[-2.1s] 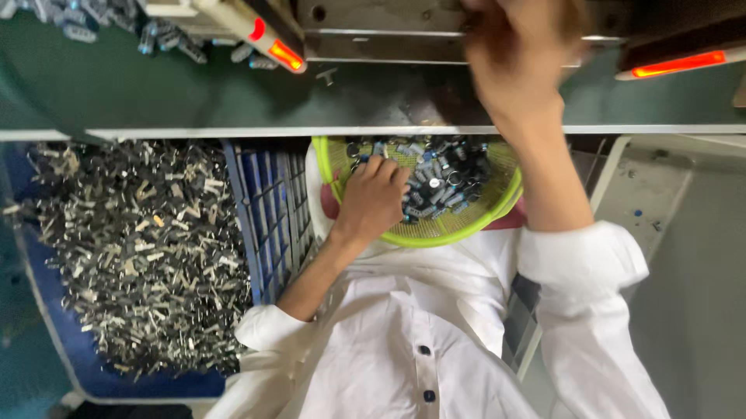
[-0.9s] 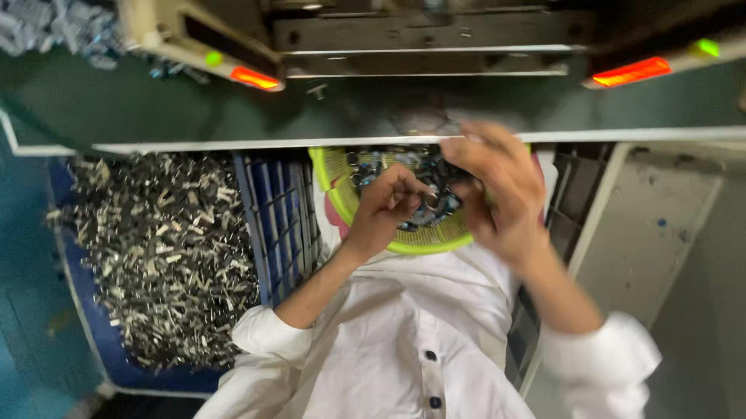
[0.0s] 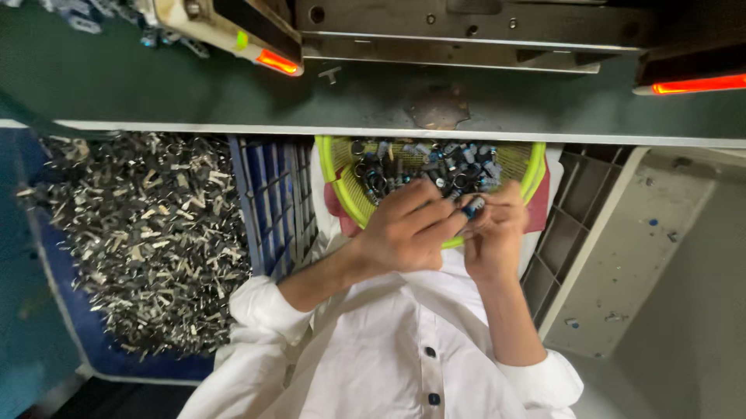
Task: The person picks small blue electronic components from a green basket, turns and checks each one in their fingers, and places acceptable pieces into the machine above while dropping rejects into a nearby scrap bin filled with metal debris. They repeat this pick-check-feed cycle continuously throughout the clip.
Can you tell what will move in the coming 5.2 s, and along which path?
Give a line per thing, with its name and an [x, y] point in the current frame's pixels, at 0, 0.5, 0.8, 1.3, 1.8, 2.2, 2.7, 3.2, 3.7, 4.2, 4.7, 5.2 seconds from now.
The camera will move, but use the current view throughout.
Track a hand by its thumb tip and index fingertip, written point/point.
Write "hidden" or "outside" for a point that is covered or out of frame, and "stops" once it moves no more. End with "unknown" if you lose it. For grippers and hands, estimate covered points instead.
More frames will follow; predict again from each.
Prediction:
small blue-grey component: [473, 207] [524, 114] outside outside hidden hidden hidden hidden hidden hidden hidden hidden
small blue-grey component: hidden hidden hidden [413, 198] [437, 198] [475, 154] [538, 100] [496, 173] outside hidden hidden hidden
dark metal clip: [457, 209] [398, 211] [394, 208] [387, 203] [401, 201] hidden hidden hidden hidden hidden hidden hidden
left hand: [440, 229]/[461, 221] [392, 209]/[395, 207] [361, 212]/[379, 223] [390, 213]/[388, 209] [415, 206]/[410, 198] [288, 231]/[326, 220] [431, 204]/[426, 196] [432, 209]/[437, 194] [422, 201]/[426, 171] [416, 193]/[417, 179] [464, 181]/[459, 175] [438, 212]/[444, 192]
right hand: [470, 210]/[488, 204] [513, 107]/[561, 107] outside [418, 203]/[417, 181] [437, 202]/[464, 188] [486, 145]/[503, 146] [528, 77]/[564, 71] [509, 169]/[497, 165] outside [489, 135]/[475, 139] [517, 198]/[527, 196] [459, 214]/[461, 204]

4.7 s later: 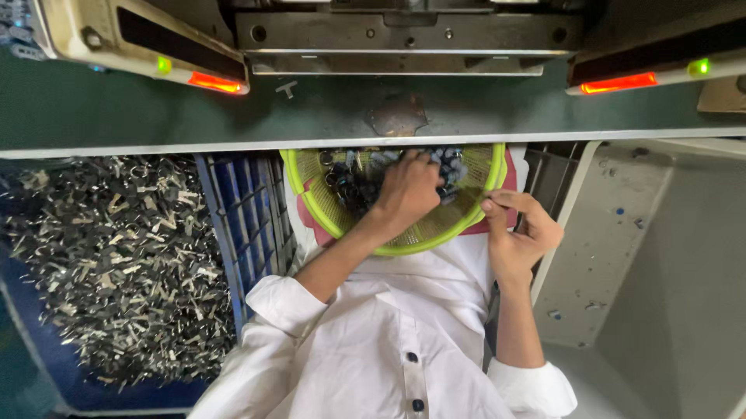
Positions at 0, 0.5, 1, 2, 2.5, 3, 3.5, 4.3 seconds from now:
small blue-grey component: hidden [422, 202] [427, 214] [469, 94] outside outside outside hidden
small blue-grey component: hidden hidden hidden hidden hidden [385, 211] [402, 206] hidden
dark metal clip: hidden [402, 210] [404, 225] [383, 224] [377, 222] [370, 219] [363, 216] hidden
left hand: [437, 183]/[431, 178] [410, 217]/[413, 196] [405, 225]/[404, 217] [374, 222]/[380, 217] [355, 219]/[364, 221] [359, 215]/[355, 200] [373, 224]/[378, 214] [375, 199]/[373, 190]
right hand: [486, 197]/[496, 195] [431, 217]/[432, 206] [431, 213]/[449, 209] [470, 97]/[494, 94] outside [389, 210]/[393, 194] [417, 206]/[428, 194] outside

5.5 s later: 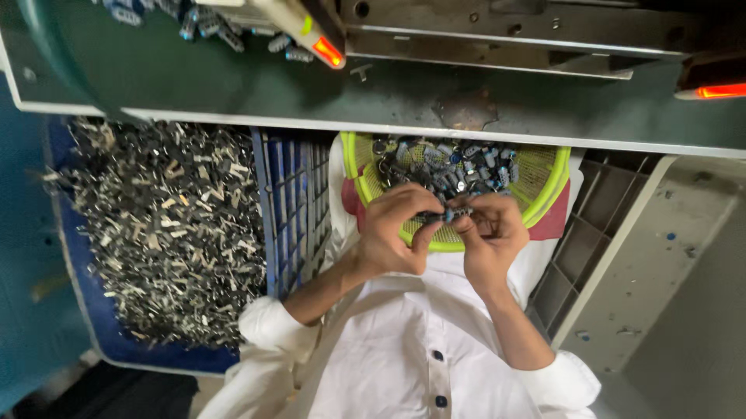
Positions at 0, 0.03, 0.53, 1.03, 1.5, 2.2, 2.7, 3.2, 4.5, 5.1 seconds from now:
small blue-grey component: [457, 214] [460, 212] [488, 188] hidden hidden hidden hidden hidden hidden hidden
small blue-grey component: hidden hidden hidden hidden [440, 210] [448, 215] [490, 197] hidden hidden hidden
small blue-grey component: hidden hidden hidden hidden hidden hidden hidden hidden [469, 203] [473, 189]
dark metal clip: [431, 216] [435, 217] [396, 193] hidden hidden hidden hidden hidden hidden hidden
left hand: [437, 221]/[434, 209] [435, 221]/[436, 212] [400, 204]/[398, 197] [387, 220]/[398, 232] [424, 213]/[414, 207] [323, 236]/[355, 236] [417, 213]/[417, 200] [428, 191]/[423, 181] [443, 211]/[449, 198] [398, 195]/[404, 191]
right hand: [458, 214]/[472, 207] [458, 216]/[475, 209] [497, 170]/[511, 183] [563, 15]/[548, 12] [442, 209]/[446, 200] [448, 213]/[465, 202] [489, 204]/[501, 170] outside [477, 202]/[488, 194] [473, 187]/[496, 175]

